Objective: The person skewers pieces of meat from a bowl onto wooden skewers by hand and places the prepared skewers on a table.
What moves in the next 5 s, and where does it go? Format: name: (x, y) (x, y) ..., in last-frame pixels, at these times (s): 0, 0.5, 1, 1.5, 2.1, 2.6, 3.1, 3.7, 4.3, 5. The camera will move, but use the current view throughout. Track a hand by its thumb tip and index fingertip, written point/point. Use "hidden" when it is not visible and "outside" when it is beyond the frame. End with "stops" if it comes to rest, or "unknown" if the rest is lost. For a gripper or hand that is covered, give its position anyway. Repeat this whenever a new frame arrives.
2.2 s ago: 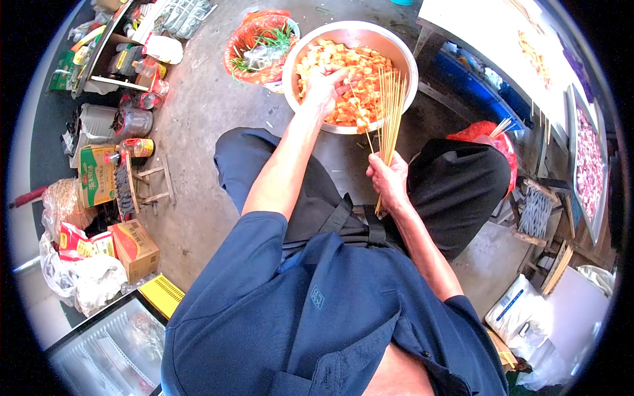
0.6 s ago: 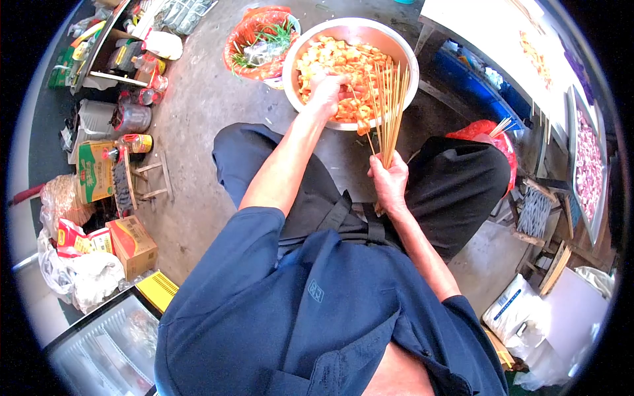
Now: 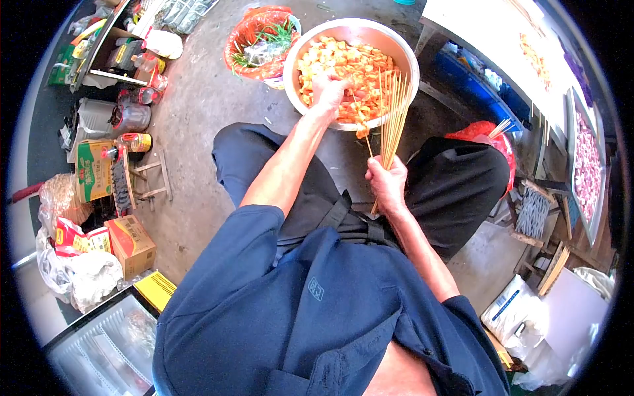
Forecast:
bundle of wooden skewers: (388, 141) (384, 133) (384, 132) (383, 134) (383, 144) (384, 134) (394, 122) (392, 128) (397, 132) (404, 134)
single wooden meat skewer: (364, 130) (361, 122) (360, 122) (361, 124) (358, 133) (362, 118) (370, 113) (481, 38) hidden hidden
left hand: (352, 81)/(347, 79) (341, 73)/(332, 71) (348, 71)/(336, 70) (342, 73)/(338, 67) (355, 86)/(353, 80) (356, 84)/(348, 82) (364, 84)/(358, 74) (511, 17)/(507, 12) outside (348, 104)/(348, 98)
right hand: (370, 160)/(372, 162) (370, 153)/(372, 155) (369, 153)/(369, 156) (370, 155)/(371, 157) (364, 163)/(365, 165) (367, 148)/(369, 151) (380, 137)/(376, 143) (386, 142)/(377, 155) (387, 145)/(384, 145) (390, 145)/(388, 148)

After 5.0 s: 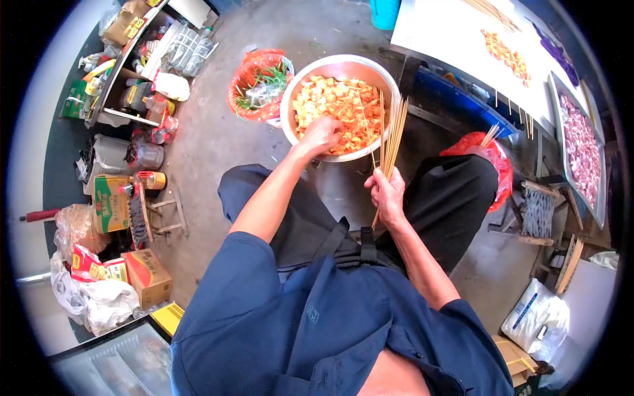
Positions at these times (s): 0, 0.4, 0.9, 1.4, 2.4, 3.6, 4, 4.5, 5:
bundle of wooden skewers: (389, 158) (389, 162) (391, 164) (386, 165) (386, 165) (384, 165) (379, 164) (374, 166) (376, 168)
single wooden meat skewer: (371, 146) (372, 147) (372, 146) (369, 148) (366, 149) (365, 148) (359, 150) (352, 154) (354, 154)
left hand: (339, 137)/(339, 132) (349, 140)/(348, 135) (347, 134)/(344, 131) (327, 117)/(326, 114) (347, 133)/(342, 131) (339, 117)/(340, 117) (333, 107)/(334, 103) (329, 104)/(329, 98) (332, 106)/(327, 103)
right hand: (378, 170)/(377, 173) (378, 173)/(378, 176) (379, 174)/(379, 177) (376, 175)/(376, 177) (374, 175)/(375, 178) (374, 176)/(374, 179) (370, 178)/(370, 182) (365, 182)/(365, 186) (366, 182)/(366, 186)

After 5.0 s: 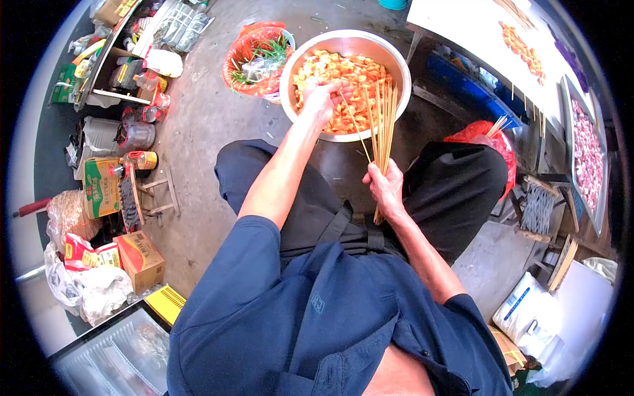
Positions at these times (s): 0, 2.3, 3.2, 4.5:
bundle of wooden skewers: (382, 150) (398, 140) (383, 147) (381, 146)
single wooden meat skewer: (360, 135) (380, 121) (360, 129) (358, 130)
left hand: (337, 82)/(331, 78) (352, 113)/(349, 107) (340, 80)/(341, 77) (332, 73)/(334, 67)
right hand: (371, 165)/(371, 169) (383, 151)/(383, 153) (370, 162)/(371, 167) (370, 161)/(370, 165)

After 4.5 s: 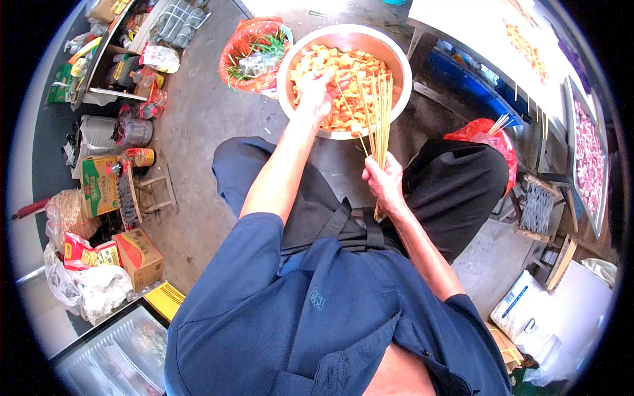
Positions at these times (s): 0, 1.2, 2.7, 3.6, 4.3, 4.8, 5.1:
single wooden meat skewer: (357, 128) (361, 128) (361, 128) (364, 130) (372, 121) stops
left hand: (331, 69)/(332, 63) (337, 72)/(338, 67) (341, 74)/(335, 71) (361, 98)/(352, 98) (371, 102)/(364, 98) (371, 106)/(367, 95) (373, 102)/(371, 94)
right hand: (369, 159)/(369, 163) (371, 159)/(371, 163) (371, 160)/(372, 162) (369, 161)/(370, 164) (372, 144)/(373, 147) (367, 144)/(368, 147) (367, 142)/(368, 145)

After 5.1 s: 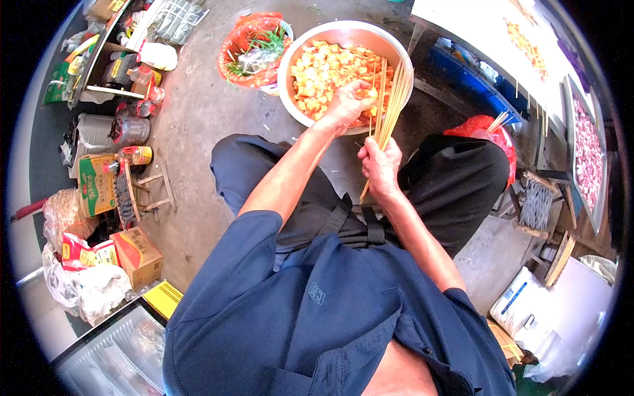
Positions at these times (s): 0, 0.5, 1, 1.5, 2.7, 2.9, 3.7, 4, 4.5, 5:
bundle of wooden skewers: (384, 131) (402, 133) (401, 137) (388, 138) (384, 141) (383, 140) (384, 142) (384, 140) (381, 150) (379, 150)
single wooden meat skewer: (371, 114) (387, 112) (384, 115) (368, 123) (361, 127) (361, 127) (362, 128) (361, 127) (360, 134) (359, 135)
left hand: (376, 97)/(373, 90) (345, 104)/(345, 101) (352, 111)/(351, 108) (346, 77)/(347, 73) (342, 76)/(338, 71) (341, 74)/(341, 71) (343, 70)/(342, 67) (340, 72)/(336, 69) (347, 82)/(348, 82) (350, 86)/(346, 83)
right hand: (370, 137)/(371, 141) (386, 139)/(387, 142) (385, 144)/(385, 147) (374, 153)/(374, 157) (370, 156)/(370, 159) (370, 156)/(370, 159) (370, 158)/(370, 161) (370, 157)/(371, 161) (366, 164)/(368, 165) (364, 166)/(366, 168)

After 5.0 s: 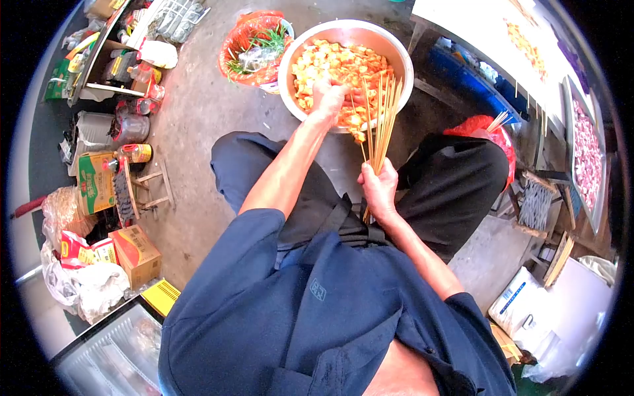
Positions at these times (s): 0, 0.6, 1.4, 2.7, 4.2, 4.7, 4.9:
bundle of wooden skewers: (378, 148) (384, 132) (408, 136) (385, 137) (386, 138) (384, 146) (388, 142)
single wooden meat skewer: (359, 134) (363, 113) (391, 114) (365, 122) (364, 126) (363, 131) (365, 126)
left hand: (350, 85)/(346, 82) (351, 82)/(349, 77) (348, 91)/(345, 89) (344, 67)/(344, 64) (344, 72)/(348, 69) (351, 81)/(353, 80) (357, 85)/(358, 82)
right hand: (364, 164)/(366, 166) (369, 140)/(370, 144) (393, 142)/(392, 146) (373, 151)/(373, 153) (372, 155)/(373, 158) (369, 160)/(369, 162) (371, 154)/(371, 156)

